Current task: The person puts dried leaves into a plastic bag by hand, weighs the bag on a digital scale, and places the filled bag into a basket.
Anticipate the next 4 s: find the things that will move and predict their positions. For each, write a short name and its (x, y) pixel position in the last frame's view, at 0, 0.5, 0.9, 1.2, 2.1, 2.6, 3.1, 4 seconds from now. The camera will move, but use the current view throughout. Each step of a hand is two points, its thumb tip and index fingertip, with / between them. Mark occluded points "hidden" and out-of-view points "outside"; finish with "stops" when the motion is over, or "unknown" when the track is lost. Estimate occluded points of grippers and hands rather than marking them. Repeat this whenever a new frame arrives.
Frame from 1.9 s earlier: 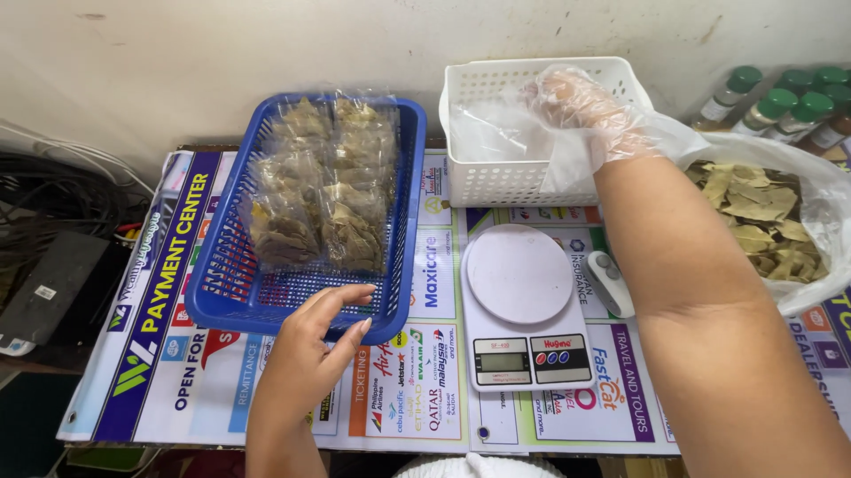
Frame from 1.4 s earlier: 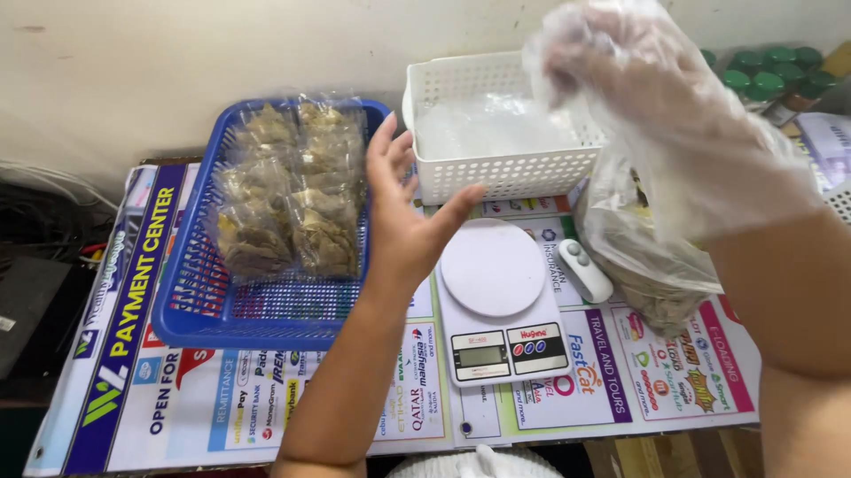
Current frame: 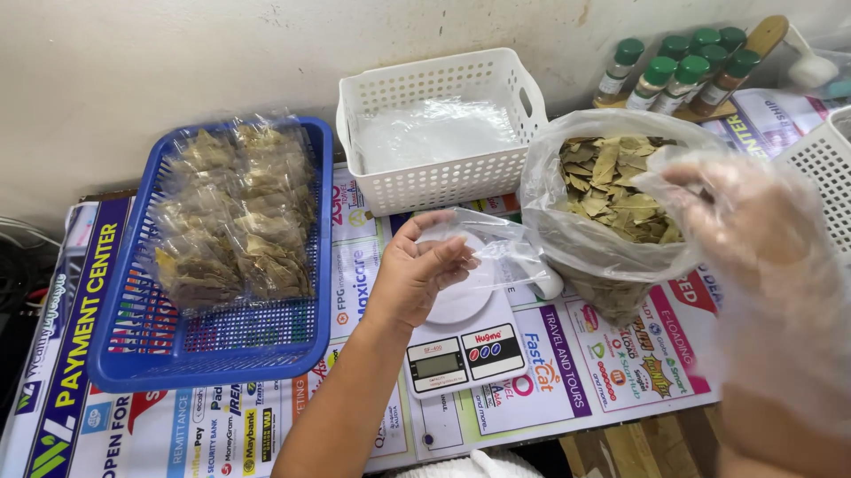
small clear plastic bag: (485, 247) (482, 253) (488, 244) (494, 233) (471, 243) (468, 241) (535, 214) (536, 215)
bunch of dried bay leaves: hidden hidden hidden hidden hidden hidden (640, 160) (622, 172)
left hand: (460, 241)/(451, 218) (452, 250)/(441, 229) (461, 245)/(446, 226) (470, 239)/(450, 220) (453, 240)/(440, 222) (447, 236)/(431, 219) (510, 197)/(483, 183) (504, 201)/(482, 184)
right hand: (645, 194)/(652, 183) (626, 228)/(618, 218) (607, 144)/(615, 133) (581, 176)/(585, 158) (618, 129)/(628, 143) (556, 173)/(579, 145) (658, 142)/(659, 138) (653, 162)/(664, 156)

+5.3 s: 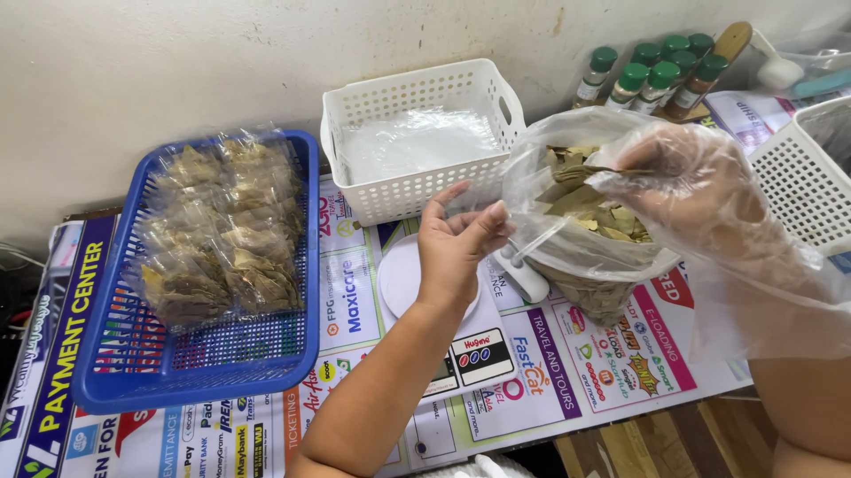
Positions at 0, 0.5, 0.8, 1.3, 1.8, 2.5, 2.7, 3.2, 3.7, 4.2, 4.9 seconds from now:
small clear plastic bag: (519, 215) (520, 216) (520, 219) (518, 207) (533, 220) (553, 215) (575, 191) (560, 179) (538, 184) (524, 186) (520, 199)
bunch of dried bay leaves: (593, 173) (587, 176) (595, 205) (571, 197) (567, 211) (569, 210) (594, 186) (571, 186) (549, 191) (531, 191) (526, 204)
left hand: (499, 210)/(466, 186) (503, 206)/(470, 187) (502, 209)/(473, 192) (506, 214)/(465, 190) (513, 232)/(485, 207) (550, 218)/(521, 198) (565, 203)/(536, 184) (545, 182)/(523, 163) (503, 192)/(494, 196) (515, 216)/(521, 194) (509, 226)/(507, 186)
right hand: (605, 189)/(613, 173) (611, 188)/(626, 172) (637, 201)/(637, 198) (598, 203)/(617, 186) (579, 196)/(581, 182) (593, 200)/(594, 182) (622, 164)/(630, 152) (583, 152)/(597, 157) (559, 152)/(575, 169) (582, 151)/(561, 159) (623, 139)/(616, 137)

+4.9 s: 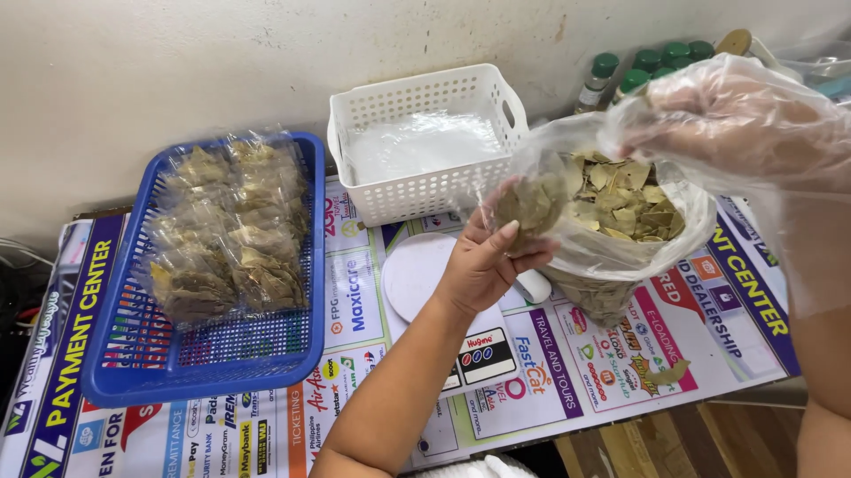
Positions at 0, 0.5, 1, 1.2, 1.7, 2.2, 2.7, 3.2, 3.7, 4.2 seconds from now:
small clear plastic bag: (524, 202) (475, 208) (489, 249) (492, 248) (460, 233) (473, 219) (484, 228) (489, 235) (482, 247) (475, 253)
bunch of dried bay leaves: (529, 207) (479, 211) (494, 252) (496, 250) (461, 238) (476, 221) (487, 236) (489, 244) (478, 256) (471, 260)
left hand: (513, 228)/(511, 189) (472, 239)/(463, 204) (487, 296)/(467, 221) (485, 288)/(467, 224) (453, 280)/(431, 224) (465, 263)/(446, 205) (475, 272)/(466, 218) (478, 278)/(472, 223) (490, 290)/(489, 227) (482, 271)/(491, 222)
right hand: (624, 143)/(618, 142) (616, 163)/(646, 169) (644, 384)/(650, 346) (659, 380)/(655, 357) (677, 350)/(696, 352) (622, 151)/(580, 163) (537, 226)/(561, 152) (535, 246)/(540, 209) (524, 265)/(518, 243) (514, 266)/(493, 241)

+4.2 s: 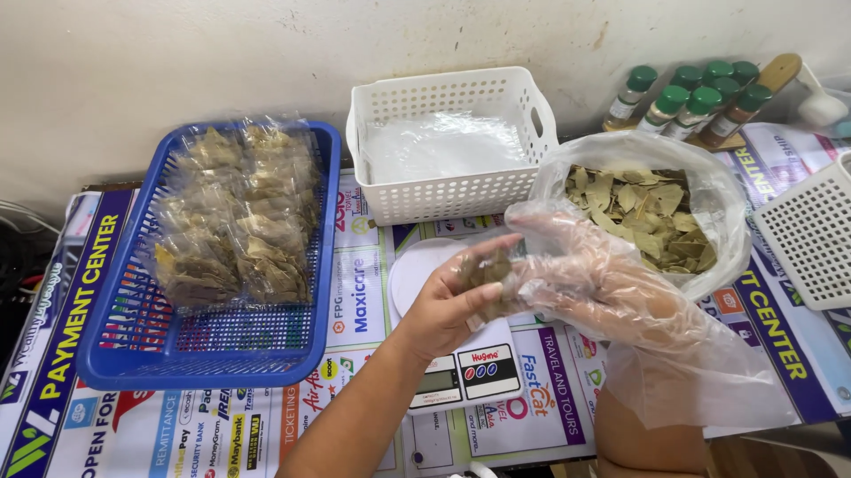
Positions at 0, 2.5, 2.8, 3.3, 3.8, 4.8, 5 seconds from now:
small clear plastic bag: (495, 272) (522, 247) (524, 251) (497, 248) (482, 252) (496, 258) (495, 256)
bunch of dried bay leaves: (489, 279) (501, 253) (507, 256) (487, 254) (473, 254) (483, 260) (484, 259)
bunch of dried bay leaves: hidden hidden hidden hidden hidden (635, 209) (627, 229)
left hand: (500, 292)/(514, 240) (511, 249)/(524, 230) (516, 252)/(527, 232) (495, 257)/(505, 238) (484, 254)/(494, 236) (493, 260)/(493, 240) (495, 265)/(488, 239)
right hand: (535, 290)/(515, 261) (596, 178)/(631, 185) (583, 215)/(622, 209) (578, 201)/(604, 190) (605, 208)/(614, 168) (625, 213)/(636, 202) (629, 231)/(637, 222)

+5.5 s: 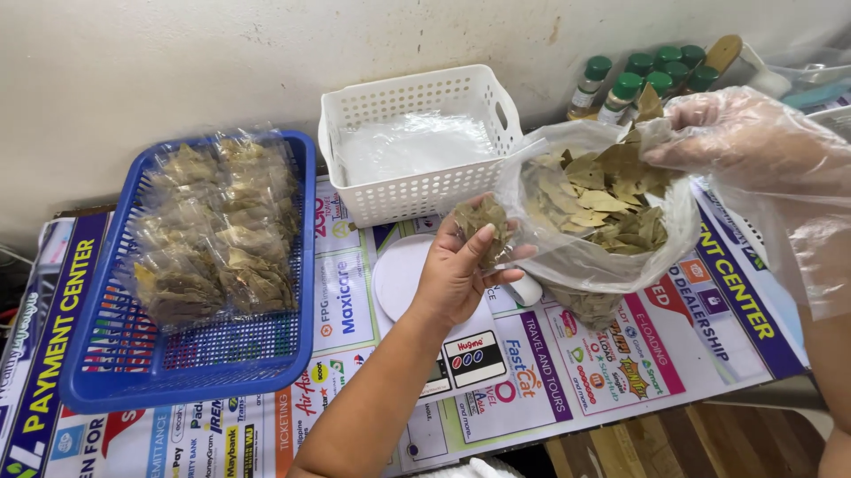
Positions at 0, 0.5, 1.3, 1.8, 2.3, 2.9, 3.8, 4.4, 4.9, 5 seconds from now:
small clear plastic bag: (497, 223) (503, 225) (530, 215) (526, 220) (473, 239) (473, 231) (505, 223) (507, 226) (503, 237) (501, 237)
bunch of dried bay leaves: (481, 227) (486, 226) (503, 222) (497, 232) hidden hidden hidden hidden hidden hidden
bunch of dried bay leaves: (630, 159) (611, 183) (558, 199) (545, 212) (481, 238) (481, 229) (508, 223) (512, 229) (511, 241) (509, 240)
bunch of long dried bay leaves: hidden hidden hidden hidden hidden hidden (634, 168) (625, 154) (614, 158) (616, 168)
left hand: (489, 232)/(485, 201) (494, 233)/(492, 198) (518, 231)/(509, 191) (516, 242)/(506, 198) (461, 252)/(452, 207) (458, 242)/(446, 204) (488, 235)/(478, 193) (494, 238)/(485, 199) (485, 243)/(486, 204) (480, 244)/(483, 204)
right hand: (645, 157)/(661, 162) (628, 193)/(639, 192) (593, 177)/(598, 186) (580, 194)/(585, 193) (573, 177)/(566, 162) (609, 150)/(615, 159) (627, 154)/(624, 157) (647, 143)/(663, 142) (641, 148)/(656, 145) (639, 155)/(654, 155)

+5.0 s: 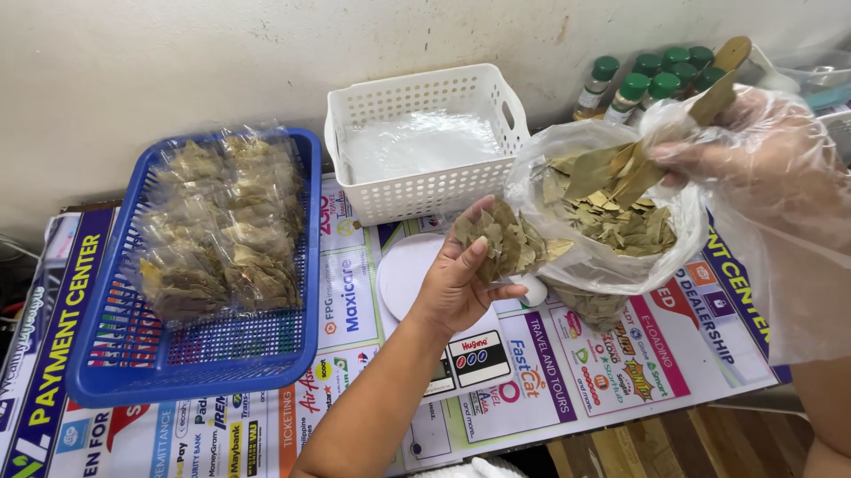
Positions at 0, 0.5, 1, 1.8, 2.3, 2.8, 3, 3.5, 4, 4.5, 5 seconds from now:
small clear plastic bag: (505, 236) (521, 225) (516, 236) (521, 238) (518, 248) (521, 252) (523, 252) (454, 241) (477, 242) (503, 239) (526, 232)
bunch of long dried bay leaves: (622, 169) (542, 199) (513, 223) (516, 228) (511, 238) (511, 236) (511, 237) (436, 225) (460, 226) (488, 223) (502, 219)
small bunch of dried bay leaves: hidden hidden hidden hidden hidden hidden hidden hidden (611, 195) (623, 201) (645, 196)
left hand: (485, 244)/(488, 204) (515, 253)/(498, 209) (524, 254)/(520, 233) (518, 264)/(531, 233) (518, 268)/(526, 238) (525, 273)/(531, 240) (524, 270)/(532, 239) (459, 256)/(454, 218) (480, 258)/(484, 221) (507, 259)/(509, 218) (523, 253)/(526, 217)
right hand: (646, 156)/(661, 156) (561, 181)/(566, 184) (522, 195)/(528, 200) (563, 197)/(556, 209) (568, 237)/(558, 239) (570, 223)/(532, 207) (562, 211)/(533, 212) (547, 189)/(564, 165) (608, 189)/(602, 161) (628, 193)/(624, 173) (637, 175)/(639, 180)

